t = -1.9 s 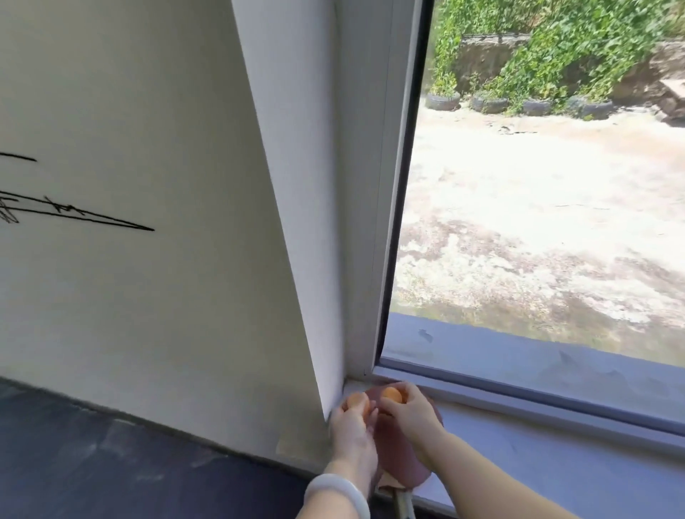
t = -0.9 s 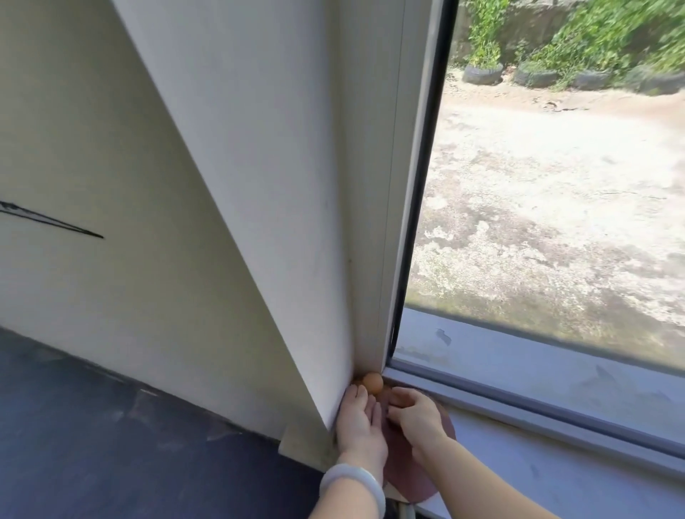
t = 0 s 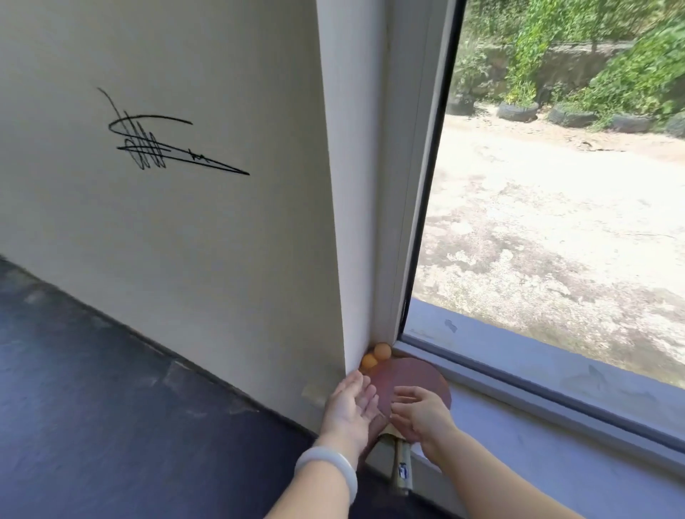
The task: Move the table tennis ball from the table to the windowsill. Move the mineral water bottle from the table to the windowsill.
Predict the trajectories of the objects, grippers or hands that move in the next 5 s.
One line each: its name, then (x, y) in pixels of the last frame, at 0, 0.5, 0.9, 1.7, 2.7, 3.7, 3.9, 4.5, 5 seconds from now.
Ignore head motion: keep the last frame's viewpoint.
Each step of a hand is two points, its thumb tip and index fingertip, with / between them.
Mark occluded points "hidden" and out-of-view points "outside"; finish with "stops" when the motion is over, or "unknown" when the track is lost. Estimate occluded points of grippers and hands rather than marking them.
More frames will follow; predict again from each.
left hand: (361, 379)/(363, 373) (219, 496)/(222, 485) outside unknown
right hand: (394, 413)/(394, 396) (289, 495)/(287, 476) outside unknown

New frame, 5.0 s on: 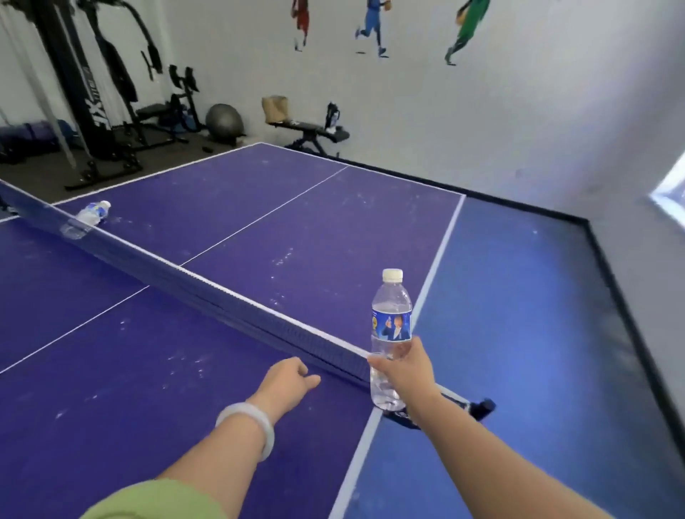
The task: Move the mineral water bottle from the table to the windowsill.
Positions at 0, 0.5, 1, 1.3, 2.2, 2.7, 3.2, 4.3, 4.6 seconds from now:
water bottle with portrait on blue label: (391, 340) outside hidden hidden hidden hidden hidden hidden hidden
left hand: (318, 376)/(306, 374) outside/(639, 491) unknown
right hand: (371, 358)/(392, 347) outside unknown

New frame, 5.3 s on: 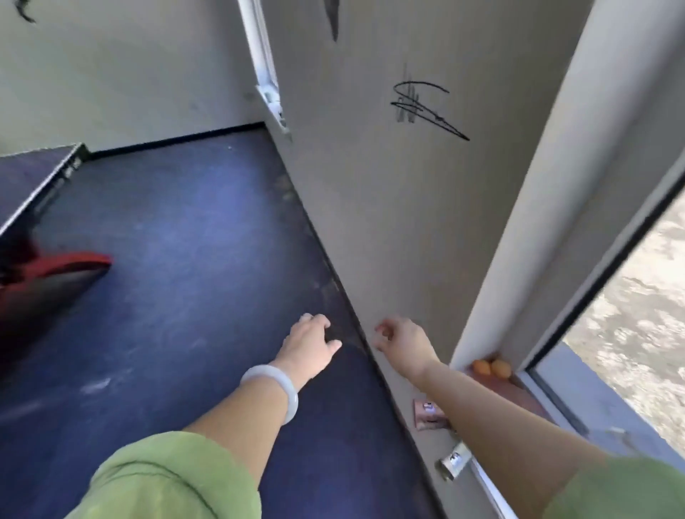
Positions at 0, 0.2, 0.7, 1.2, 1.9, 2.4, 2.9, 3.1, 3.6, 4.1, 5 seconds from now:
left hand: (338, 338)/(327, 322) (216, 348)/(202, 333) unknown
right hand: (377, 345)/(378, 336) (266, 335)/(274, 316) outside unknown

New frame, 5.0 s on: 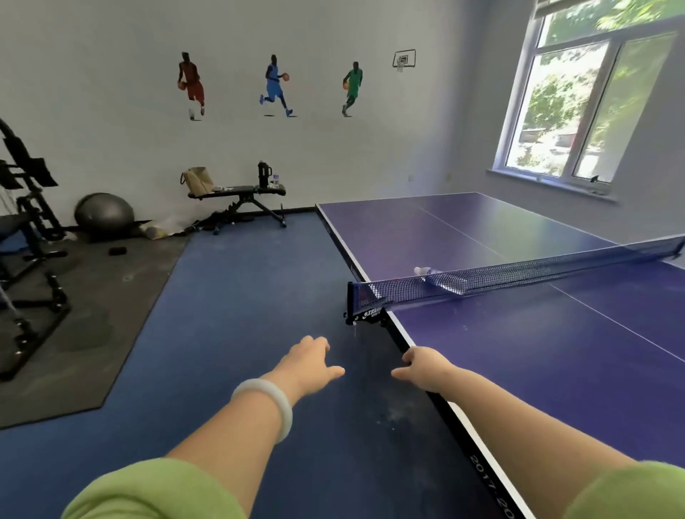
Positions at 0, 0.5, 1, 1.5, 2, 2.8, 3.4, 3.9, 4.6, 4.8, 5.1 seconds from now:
water bottle with lettering on blue label: (442, 280) (442, 280) (442, 280) (442, 280) (440, 281) (417, 286) (408, 263) (402, 283) (334, 511) outside hidden
left hand: (342, 365)/(326, 348) (311, 270)/(308, 263) (344, 242)/(343, 238) (387, 254)/(390, 252) (392, 271)/(399, 258) (391, 273)/(397, 257) (396, 262)/(403, 257) (402, 275)/(418, 272) (298, 476)/(315, 498) outside outside
right hand: (392, 370)/(405, 359) (342, 286)/(355, 287) (367, 255)/(378, 258) (399, 265)/(411, 270) (424, 279)/(443, 266) (405, 278)/(420, 274) (397, 254)/(411, 253) (390, 264)/(401, 265) (346, 446)/(338, 485) outside unknown

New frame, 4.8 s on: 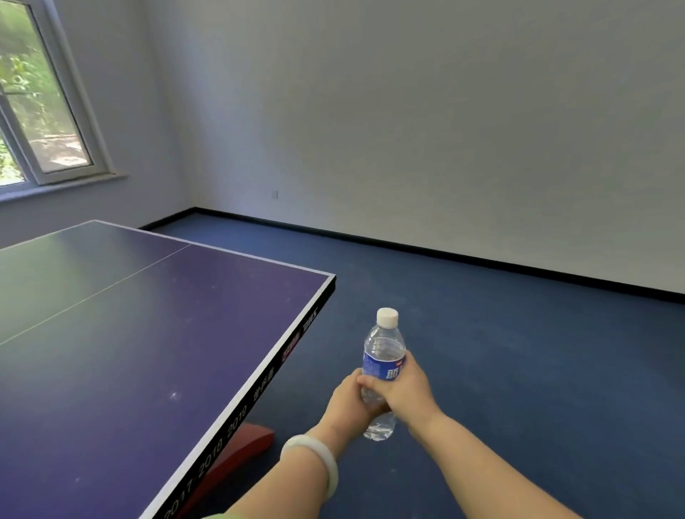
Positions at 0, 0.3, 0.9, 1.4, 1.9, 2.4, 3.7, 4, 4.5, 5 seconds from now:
water bottle with lettering on blue label: (383, 375) (413, 296) (415, 226) (364, 195) (310, 179) (237, 176) (83, 164) (49, 164) outside outside
left hand: (396, 404)/(384, 384) (411, 321)/(401, 311) (390, 264)/(382, 262) (342, 216)/(336, 217) (294, 199)/(287, 200) (223, 190)/(217, 193) (70, 179)/(64, 183) (34, 179)/(29, 182) outside outside
right hand: (356, 383)/(380, 356) (393, 298)/(412, 286) (404, 227)/(412, 219) (356, 196)/(361, 190) (304, 181)/(306, 176) (233, 179)/(233, 176) (80, 169)/(78, 167) (45, 169)/(46, 166) outside outside

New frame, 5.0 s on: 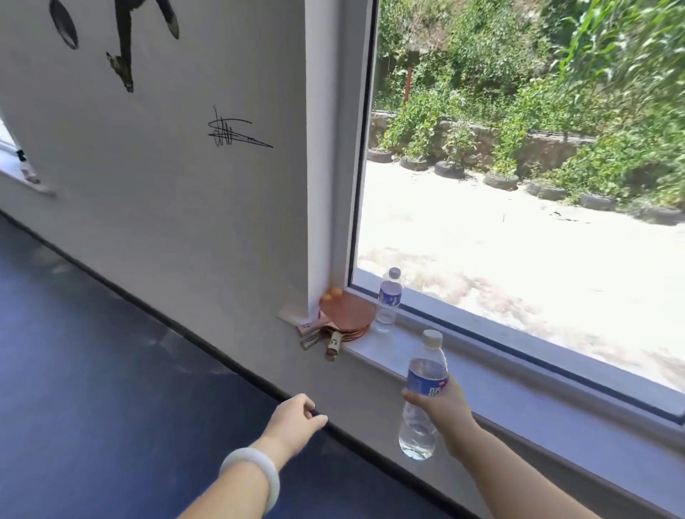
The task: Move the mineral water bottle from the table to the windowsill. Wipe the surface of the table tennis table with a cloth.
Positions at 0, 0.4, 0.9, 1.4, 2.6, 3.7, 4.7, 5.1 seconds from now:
water bottle with lettering on blue label: (425, 395) (413, 328) (409, 299) (414, 306) (415, 285) hidden hidden hidden
left hand: (325, 416)/(316, 410) (331, 360)/(322, 357) (352, 341)/(343, 341) (350, 334)/(342, 334) (278, 309)/(264, 310) outside outside outside
right hand: (400, 398)/(421, 385) (399, 339)/(417, 326) (398, 318)/(409, 304) (402, 333)/(414, 328) (294, 299)/(295, 297) outside/(19, 201) outside outside

